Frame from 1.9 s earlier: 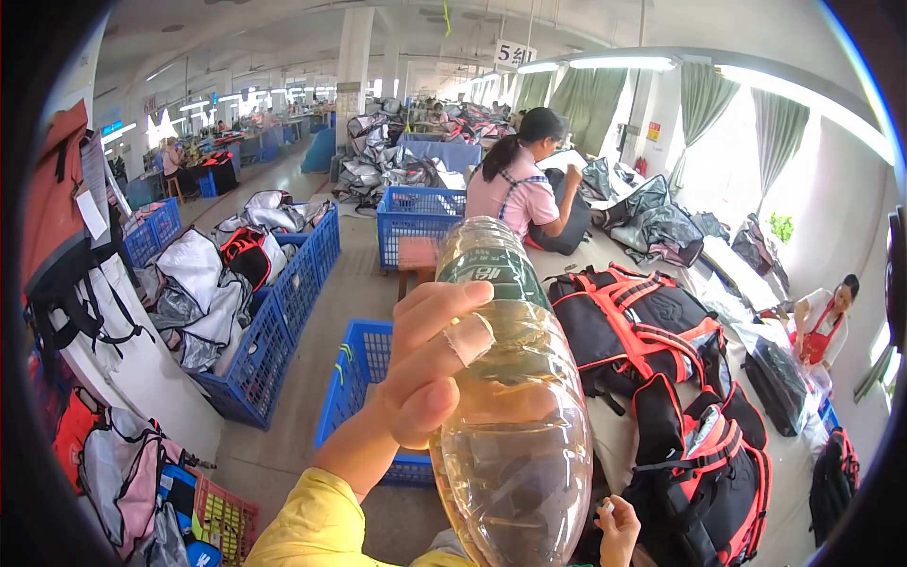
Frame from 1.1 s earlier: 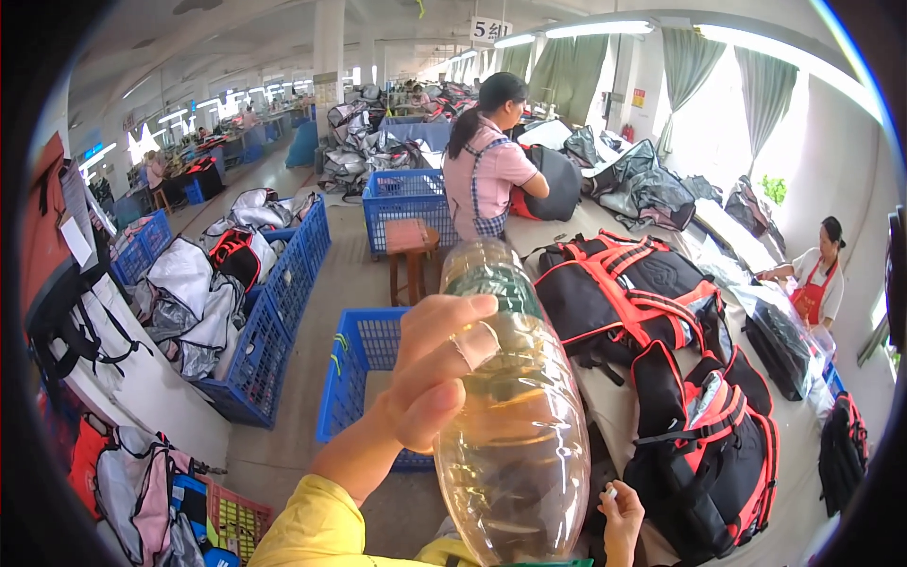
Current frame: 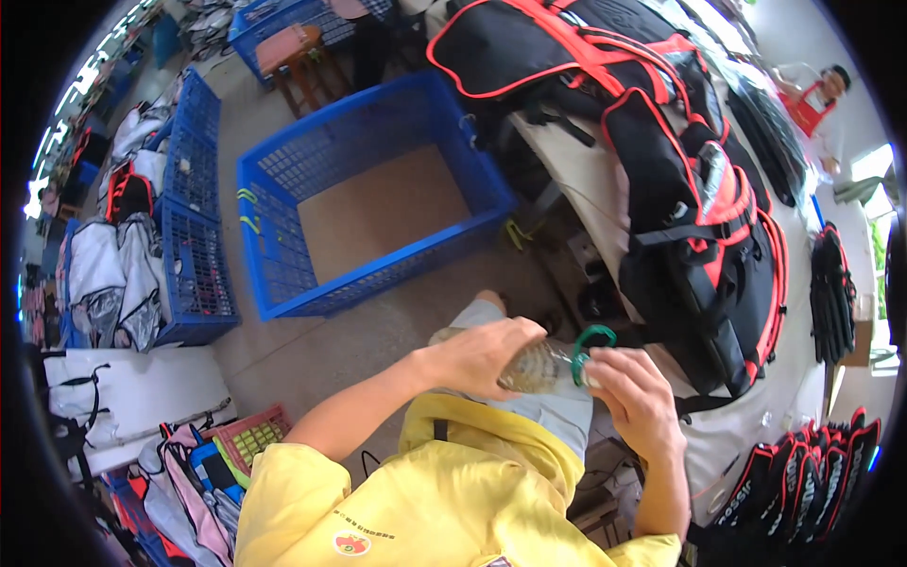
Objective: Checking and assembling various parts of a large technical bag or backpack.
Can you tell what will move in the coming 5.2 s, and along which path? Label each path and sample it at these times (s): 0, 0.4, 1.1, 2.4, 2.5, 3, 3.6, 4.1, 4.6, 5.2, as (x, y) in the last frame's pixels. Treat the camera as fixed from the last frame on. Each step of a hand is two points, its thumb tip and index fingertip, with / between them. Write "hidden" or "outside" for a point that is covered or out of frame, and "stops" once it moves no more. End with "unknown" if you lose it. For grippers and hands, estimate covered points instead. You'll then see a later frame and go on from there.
clear plastic bottle with green label: (510, 363) (511, 375) (536, 306) hidden hidden hidden hidden hidden hidden hidden
left hand: (516, 388)/(541, 329) (514, 405)/(548, 355) (542, 348)/(565, 292) (472, 305)/(460, 306) (482, 297)/(472, 298) (482, 297)/(474, 289) (411, 316)/(408, 320) (406, 326)/(402, 322) (544, 312)/(540, 297) (692, 268)/(671, 282)
right hand: (595, 391)/(592, 366) (591, 394)/(592, 382) (587, 332)/(590, 312) (551, 310)/(562, 312) (561, 322)/(572, 318) (573, 436)/(571, 417) outside (751, 405)/(754, 390) (713, 413)/(710, 409) (713, 408)/(714, 403)

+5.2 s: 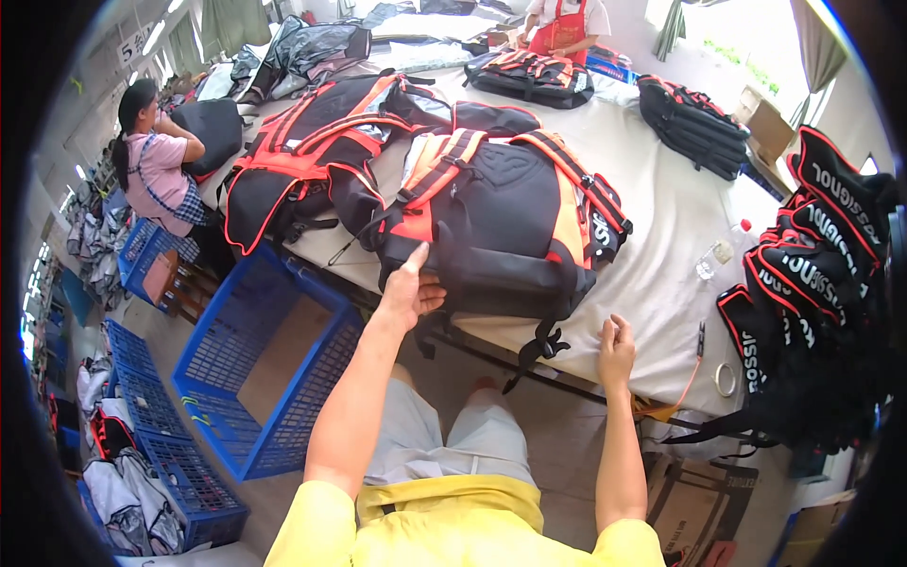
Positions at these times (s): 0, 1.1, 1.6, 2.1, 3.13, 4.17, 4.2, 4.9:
black and neon-orange backpack: (496, 220) (479, 338) (476, 330) (473, 324) (462, 322) (446, 324) (446, 323) (440, 330)
left hand: (426, 246)/(437, 269) (389, 442)/(397, 447) (397, 440)/(403, 443) (395, 456)/(388, 465) (358, 414)/(347, 397) (329, 410)/(314, 402) (334, 407)/(314, 398) (435, 461)/(419, 451)
right hand: (607, 321)/(613, 316) (310, 527)/(296, 463) (434, 352)/(453, 309) (462, 342)/(478, 315) (463, 347)/(471, 321) (462, 347)/(469, 324) (462, 347)/(468, 323) (400, 387)/(385, 367)

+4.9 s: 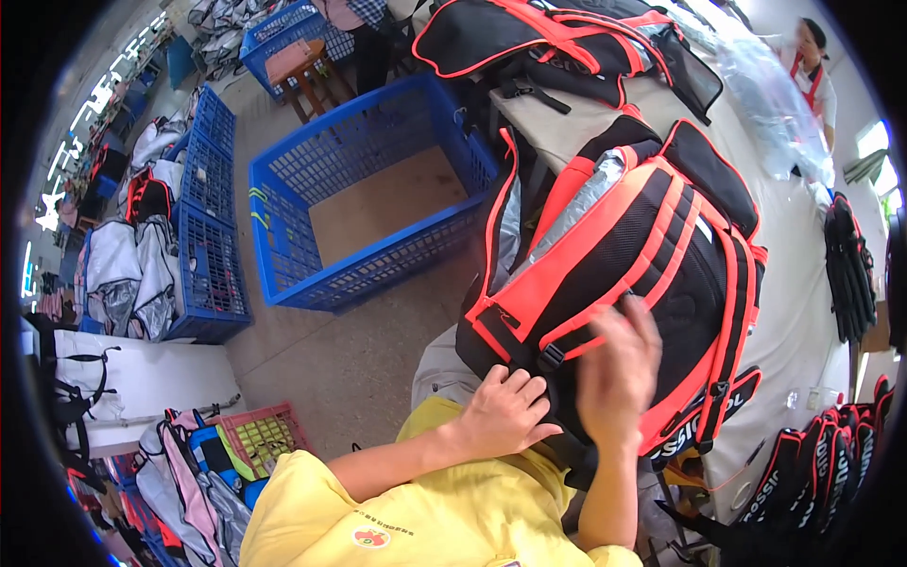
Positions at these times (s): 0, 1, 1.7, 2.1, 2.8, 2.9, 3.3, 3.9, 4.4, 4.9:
black and neon-orange backpack: (616, 291) (635, 302) (648, 307) (668, 314) (650, 299) (645, 302) (667, 306) (650, 298) (634, 287) (632, 297)
thin roll of white tape: hidden (755, 488) (755, 488) (755, 488) (738, 487) (761, 475) (602, 350) (591, 369) (553, 323) hidden
left hand: (546, 426)/(538, 408) (481, 312)/(478, 302) (486, 264)/(489, 262) (477, 248)/(477, 244) (500, 261)/(510, 251) (508, 275)/(518, 259) (559, 344)/(570, 317) (534, 279)/(533, 259) (530, 276)/(530, 265) (536, 276)/(518, 277)
right hand: (591, 345)/(595, 317) (501, 380)/(510, 366) (500, 397)/(513, 395) (539, 408)/(562, 390) (732, 493)/(727, 496) (749, 481)/(745, 477) (583, 381)/(585, 371) (590, 355)/(577, 358) (557, 297)/(557, 320) (545, 272)/(559, 290)

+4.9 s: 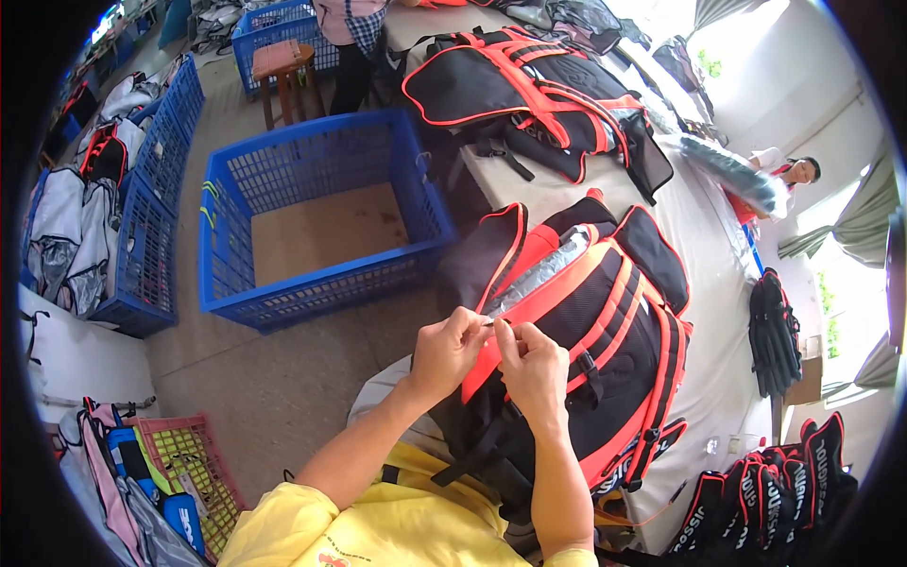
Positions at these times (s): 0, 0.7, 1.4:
left hand: (490, 329)/(475, 328) (484, 328)/(488, 314) (481, 320)/(485, 326)

